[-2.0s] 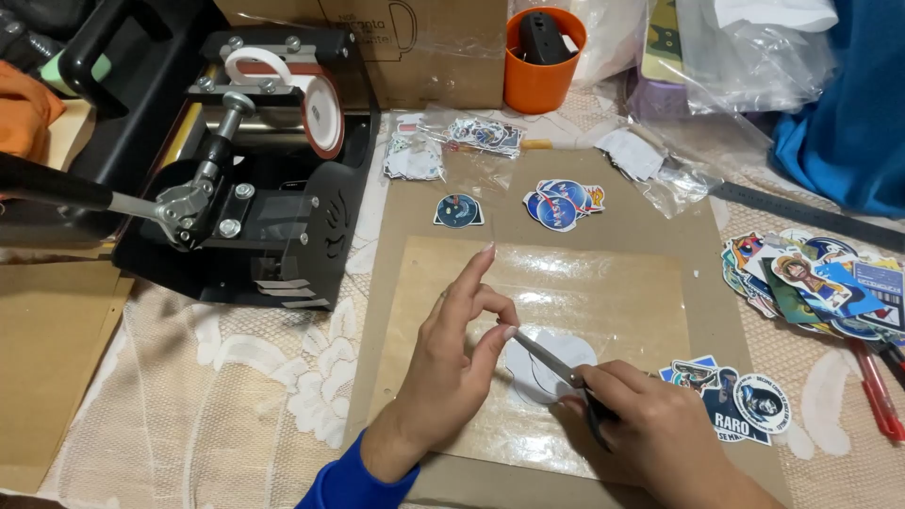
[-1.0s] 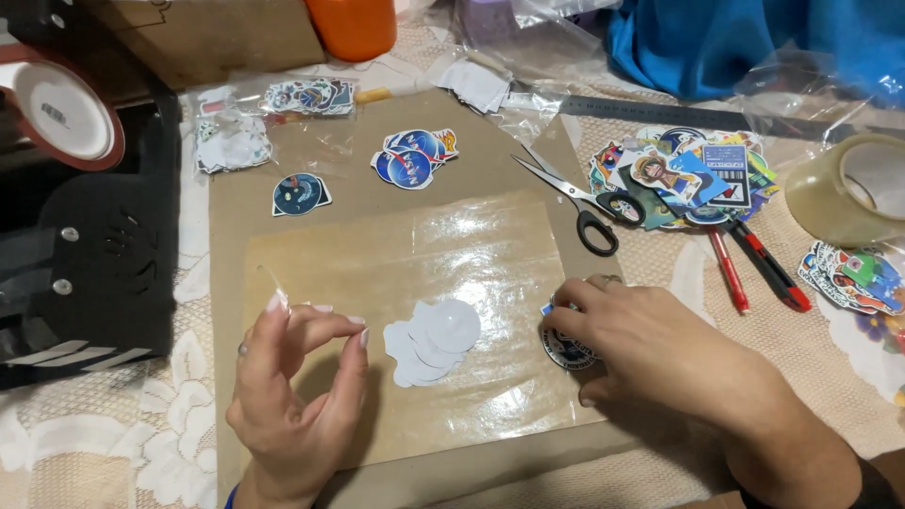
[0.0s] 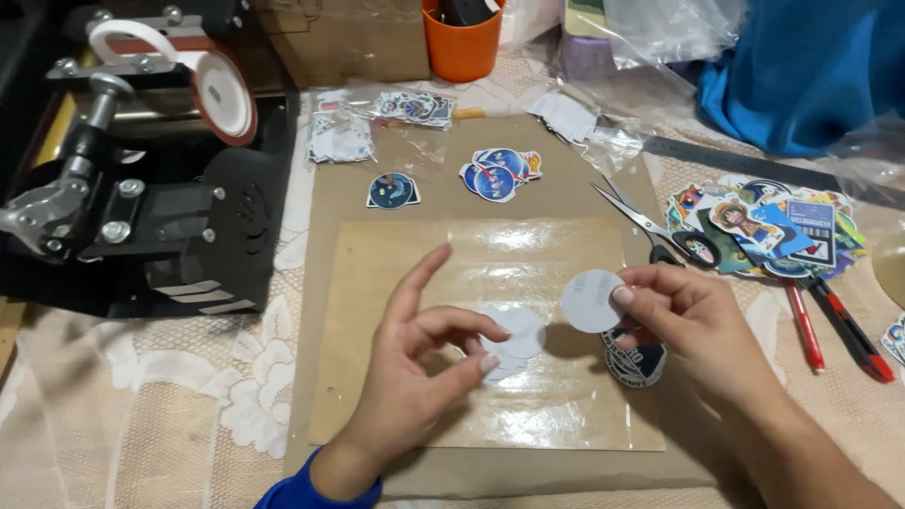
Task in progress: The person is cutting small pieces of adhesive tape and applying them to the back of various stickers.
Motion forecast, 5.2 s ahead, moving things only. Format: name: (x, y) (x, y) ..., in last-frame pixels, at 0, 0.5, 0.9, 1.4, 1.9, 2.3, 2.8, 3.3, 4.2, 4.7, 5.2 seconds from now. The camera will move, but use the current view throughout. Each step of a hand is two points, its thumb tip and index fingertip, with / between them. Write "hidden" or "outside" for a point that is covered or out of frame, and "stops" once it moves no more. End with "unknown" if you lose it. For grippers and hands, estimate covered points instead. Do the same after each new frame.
black-handled scissors: (656, 233) (656, 233) (656, 233) (656, 233) (656, 233) (656, 233) (656, 233) (656, 233) (661, 236) (684, 216) (556, 388)
round white-backed sticker: (593, 301) (555, 329) (562, 325) (565, 330) (527, 340) (527, 332) stops
left hand: (495, 360)/(442, 246) (509, 380)/(494, 267) (519, 391)/(498, 271) (520, 382)/(453, 259) (492, 346)/(493, 313) (517, 374)/(529, 355) (506, 348)/(500, 304) (519, 355)/(519, 348) (504, 343)/(503, 341) (494, 342)/(496, 338) (467, 331)/(483, 324)
right hand: (620, 296)/(605, 285) (586, 333)/(574, 325) (575, 336)/(580, 327) (575, 335)/(583, 335) (541, 350)/(539, 317) (559, 356)/(552, 336) (575, 357)/(573, 349) (559, 364)/(552, 350) (677, 268)/(678, 233) (698, 253)/(704, 199) (524, 458)/(553, 427)

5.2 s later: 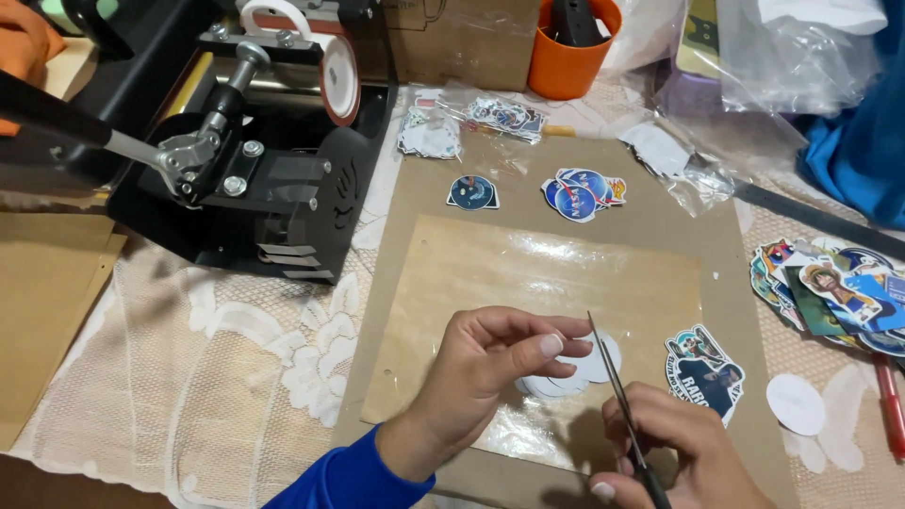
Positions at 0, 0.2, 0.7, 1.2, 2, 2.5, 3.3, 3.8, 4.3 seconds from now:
black-handled scissors: (626, 417) (621, 419) (614, 415) (613, 411) (615, 390) (619, 385) (772, 273) stops
round white-backed sticker: (796, 404) (796, 404) (796, 404) (796, 404) (796, 404) (796, 404) (806, 403) (778, 366) (629, 363)
left hand: (559, 342)/(573, 337) (565, 346)/(578, 338) (565, 345)/(574, 342) (564, 339)/(570, 341) (556, 323)/(530, 251) (549, 330)/(526, 252) (545, 334)/(514, 267) (580, 369)/(555, 277) (598, 406)/(591, 296)
right hand: (587, 480)/(615, 456) (582, 475)/(613, 453) (577, 459)/(612, 458) (577, 447)/(614, 449) (613, 410)/(619, 395) (617, 405)/(621, 388) (821, 442)/(797, 378) (812, 384)/(812, 362) (661, 382)/(632, 369)

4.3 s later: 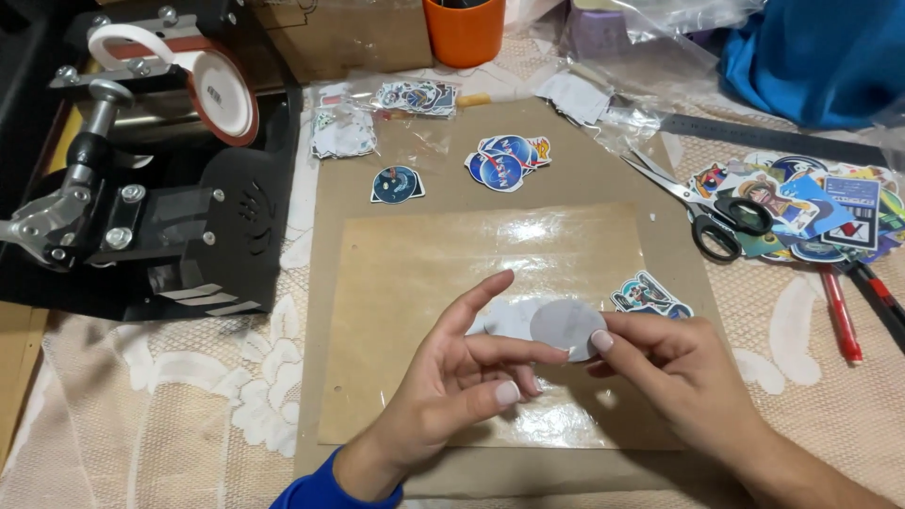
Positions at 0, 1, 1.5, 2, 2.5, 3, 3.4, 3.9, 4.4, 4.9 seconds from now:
round white-backed sticker: (568, 329) (582, 326) (533, 366) (543, 303) stops
small stack of die-cut stickers: (649, 301) (649, 301) (649, 301) (649, 301) (649, 301) (651, 329) (735, 303) (565, 371) (563, 356) (566, 348)
left hand: (516, 390)/(508, 273) (536, 400)/(519, 280) (535, 363)/(472, 259) (509, 375)/(536, 353) (528, 361)/(533, 309) (517, 359)/(531, 328) (515, 355)/(527, 329) (539, 373)/(533, 332) (515, 346)/(516, 311) (520, 348)/(529, 309)
right hand: (600, 343)/(574, 334) (589, 335)/(585, 328) (553, 374)/(537, 365) (583, 349)/(571, 325) (589, 353)/(598, 352) (654, 402)/(642, 274) (720, 300)/(701, 241) (579, 379)/(567, 294) (574, 397)/(561, 282) (574, 384)/(570, 269)

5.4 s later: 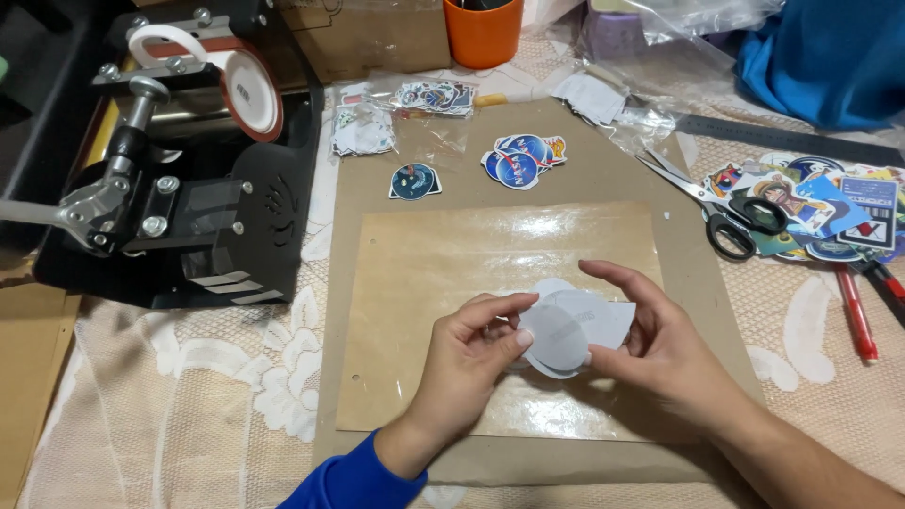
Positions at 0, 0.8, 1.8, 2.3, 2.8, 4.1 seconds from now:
small stack of die-cut stickers: (580, 331) (616, 319) (638, 269) stops
round white-backed sticker: (553, 336) (529, 332) (551, 334) (555, 338) (556, 338) hidden
left hand: (529, 336)/(533, 300) (516, 326)/(516, 328) (534, 344)/(553, 310) (542, 357)/(552, 304) (544, 362)/(551, 302) (488, 351)/(492, 328)
right hand: (576, 354)/(579, 266) (615, 337)/(610, 248) (563, 356)/(567, 363) (559, 349)/(563, 349) (557, 344)/(584, 313) (296, 299)/(292, 273)

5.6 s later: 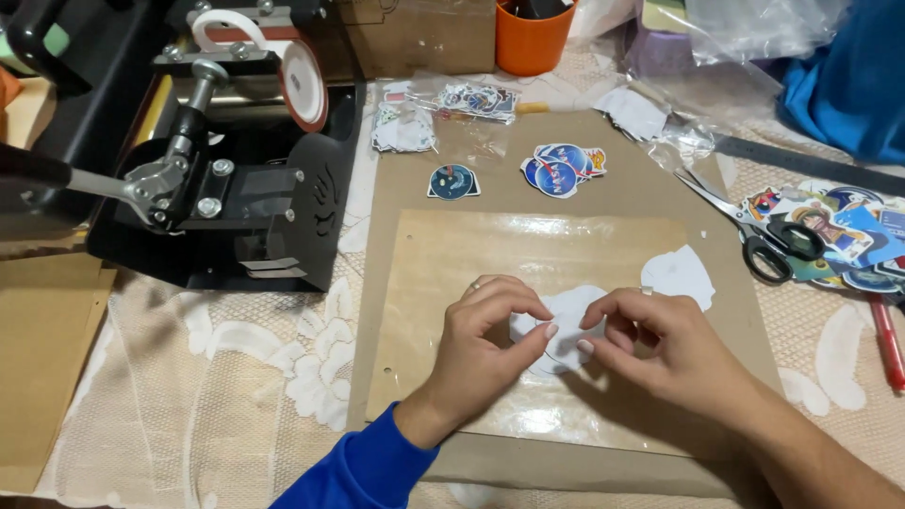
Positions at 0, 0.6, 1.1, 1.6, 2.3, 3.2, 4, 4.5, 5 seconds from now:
black-handled scissors: (747, 222) (749, 225) (755, 256) (570, 391) (572, 362) (595, 349) (788, 251) stops
round white-backed sticker: (577, 322) (592, 311) stops
round white-backed sticker: hidden hidden hidden hidden hidden hidden hidden (673, 288) (606, 319)
left hand: (556, 325)/(548, 322) (531, 311)/(528, 307) (525, 316)/(533, 306) (527, 323)/(545, 313) (500, 309)/(490, 259) (507, 297)/(451, 213) (511, 301)/(455, 223) (522, 310)/(467, 225) (562, 386)/(551, 259)
right hand: (584, 344)/(586, 338) (792, 268)/(772, 223) (708, 301)/(741, 250) (551, 445)/(579, 420) (560, 408)/(587, 387) (594, 386)/(600, 352) (670, 326)/(681, 275) (681, 303)/(688, 276) (635, 328)/(625, 316)

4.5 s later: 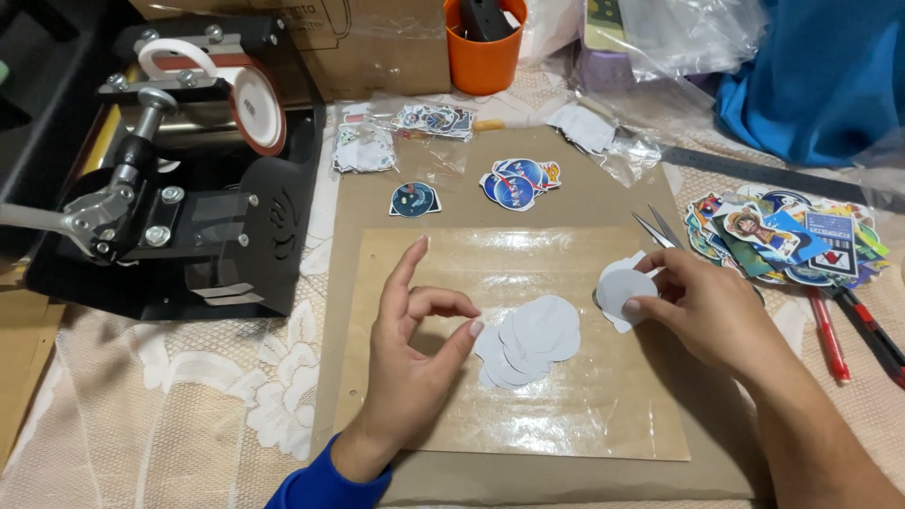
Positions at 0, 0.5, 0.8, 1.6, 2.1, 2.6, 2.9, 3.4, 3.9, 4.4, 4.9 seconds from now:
round white-backed sticker: (626, 293) (563, 326) (541, 349) (533, 350) (533, 356) (534, 349) (526, 342) (531, 349) (538, 327) (530, 335) (546, 341)
round white-backed sticker: hidden hidden hidden hidden (546, 338) (562, 331) (619, 290) (686, 266) stops
left hand: (476, 321)/(419, 241) (512, 394)/(502, 271) (510, 357)/(445, 259) (506, 355)/(468, 275) (515, 359)/(444, 265) (508, 351)/(419, 260) (500, 348)/(418, 256) (501, 348)/(425, 252) (492, 331)/(411, 253) (516, 348)/(451, 271) (517, 356)/(463, 277)
right hand: (634, 307)/(639, 280) (590, 333)/(581, 322) (566, 359)/(559, 328) (560, 389)/(558, 327) (567, 370)/(537, 359) (558, 357)/(544, 355) (609, 306)/(606, 309) (650, 264)/(703, 217) (557, 337)/(535, 327) (552, 351)/(537, 342) (547, 349)/(549, 350)

